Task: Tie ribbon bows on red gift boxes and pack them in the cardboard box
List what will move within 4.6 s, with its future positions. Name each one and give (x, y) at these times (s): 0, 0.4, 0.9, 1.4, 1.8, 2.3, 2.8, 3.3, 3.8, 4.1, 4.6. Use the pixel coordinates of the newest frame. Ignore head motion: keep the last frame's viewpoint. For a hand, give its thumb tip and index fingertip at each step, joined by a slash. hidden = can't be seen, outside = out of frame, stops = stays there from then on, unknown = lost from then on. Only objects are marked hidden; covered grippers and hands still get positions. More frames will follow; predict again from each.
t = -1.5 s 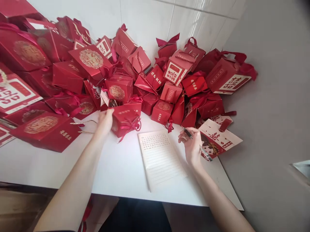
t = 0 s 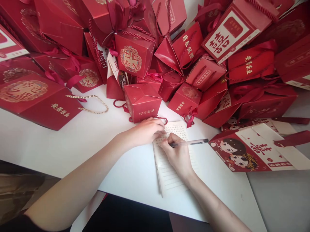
small red gift box with ribbon: (142, 102) (139, 98) (127, 104) (112, 100) (134, 141) (131, 151) (128, 155) (129, 156) (85, 205) (90, 204) (112, 162)
black and clear pen: (190, 142) (202, 149) (197, 147) (192, 145) stops
left hand: (162, 135)/(166, 135) (151, 113)/(157, 103) (127, 113)/(111, 89) (79, 83)/(103, 92) (122, 169)/(127, 174) (115, 186)/(111, 202) (94, 186)/(95, 196) unknown
right hand: (166, 139)/(175, 148) (194, 131)/(191, 129) (178, 131)/(175, 123) (125, 134)/(121, 104) (146, 158)/(150, 120) (146, 124)/(150, 142) (127, 129)/(141, 145) (217, 121)/(214, 132) unknown

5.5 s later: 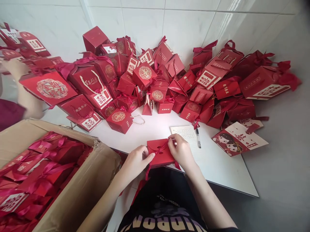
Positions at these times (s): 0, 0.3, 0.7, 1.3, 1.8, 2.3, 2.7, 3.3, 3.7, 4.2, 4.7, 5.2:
left hand: (154, 154)/(146, 159) (155, 152)/(147, 158) (156, 153)/(148, 160) (151, 148)/(146, 155) (150, 146)/(146, 153) (149, 143)/(153, 147) (153, 145)/(153, 149) (158, 141)/(160, 143) (156, 140)/(158, 142) (159, 144)/(159, 146) (160, 140)/(163, 147) (159, 140)/(161, 149)
right hand: (171, 139)/(168, 140) (171, 146)/(172, 143) (176, 145)/(177, 156) (174, 146)/(175, 151) (175, 146)/(174, 152) (162, 143)/(157, 142) (162, 142)/(159, 138) (161, 143)/(161, 139) (162, 142)/(163, 142) (164, 142)/(162, 144) (169, 142)/(168, 147) (169, 145)/(167, 145)

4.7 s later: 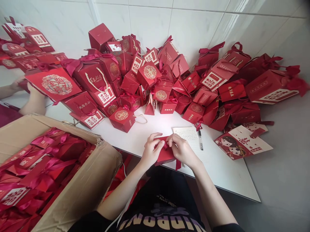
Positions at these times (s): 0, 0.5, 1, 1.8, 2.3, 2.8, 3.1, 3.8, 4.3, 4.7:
left hand: (163, 141)/(165, 148) (162, 141)/(164, 149) (159, 141)/(160, 148) (160, 151)/(160, 156) (154, 147)/(154, 151) (151, 143)/(152, 148) (155, 145)/(153, 147) (155, 149)/(166, 145) (164, 148)/(166, 149) (164, 148)/(166, 150)
right hand: (173, 143)/(171, 148) (172, 145)/(170, 146) (174, 144)/(171, 148) (171, 146)/(175, 153) (174, 146)/(176, 153) (176, 147)/(179, 154) (168, 136)/(169, 139) (163, 136)/(162, 139) (161, 135)/(161, 138) (160, 135)/(159, 137)

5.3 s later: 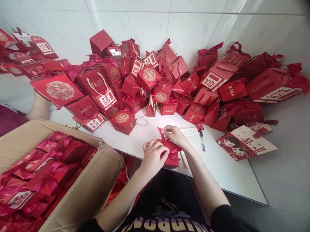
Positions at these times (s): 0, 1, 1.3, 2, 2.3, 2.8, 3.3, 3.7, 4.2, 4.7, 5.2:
small red gift box with ribbon: (170, 155) (171, 155) (172, 155) (169, 153) (168, 152) (169, 154) (168, 154) (170, 153) (155, 152) (158, 148) (158, 148)
left hand: (167, 151)/(168, 154) (167, 151)/(169, 153) (168, 151)/(169, 152) (164, 149)/(162, 145) (162, 149)/(161, 153) (162, 149)/(158, 155) (161, 149)/(157, 156) (166, 158)/(158, 145) (141, 142)/(141, 138) (151, 144)/(151, 135) (150, 140)/(145, 149)
right hand: (161, 131)/(163, 134) (169, 131)/(171, 133) (169, 129)/(170, 131) (186, 138)/(186, 143) (172, 154)/(179, 162) (177, 148)/(181, 156) (178, 151)/(184, 158) (186, 144)/(182, 142) (178, 161)/(180, 171) (153, 171)/(156, 183) (165, 135)/(172, 145)

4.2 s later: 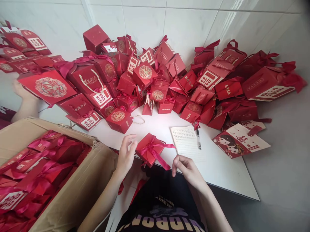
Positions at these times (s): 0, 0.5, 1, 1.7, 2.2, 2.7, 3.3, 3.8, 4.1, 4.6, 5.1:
left hand: (136, 140)/(137, 136) (147, 142)/(147, 134) (146, 138)/(141, 148) (146, 142)/(145, 144) (149, 142)/(148, 146) (150, 141)/(149, 145) (151, 143)/(151, 143) (149, 141)/(146, 141) (150, 142)/(151, 142) stops
right hand: (173, 159)/(175, 169) (148, 170)/(151, 181) (160, 134)/(167, 143) (159, 141)/(161, 142) (159, 140)/(161, 144) (160, 140)/(162, 144) (159, 141)/(158, 141) (161, 139)/(162, 142) (159, 142)/(159, 141) (160, 142)/(161, 141) (152, 161)/(148, 163)

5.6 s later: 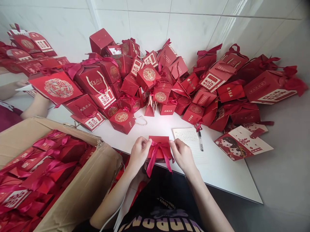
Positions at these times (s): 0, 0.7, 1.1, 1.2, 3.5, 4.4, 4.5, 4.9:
small red gift box with ribbon: (159, 149) (162, 150) (166, 145) (170, 147) outside hidden hidden hidden
left hand: (151, 140)/(148, 146) (152, 141)/(151, 145) (165, 154)/(168, 155) (172, 161)/(178, 164) outside unknown
right hand: (171, 141)/(175, 151) (168, 158)/(172, 138) (166, 158)/(179, 133) (170, 162)/(187, 134) unknown

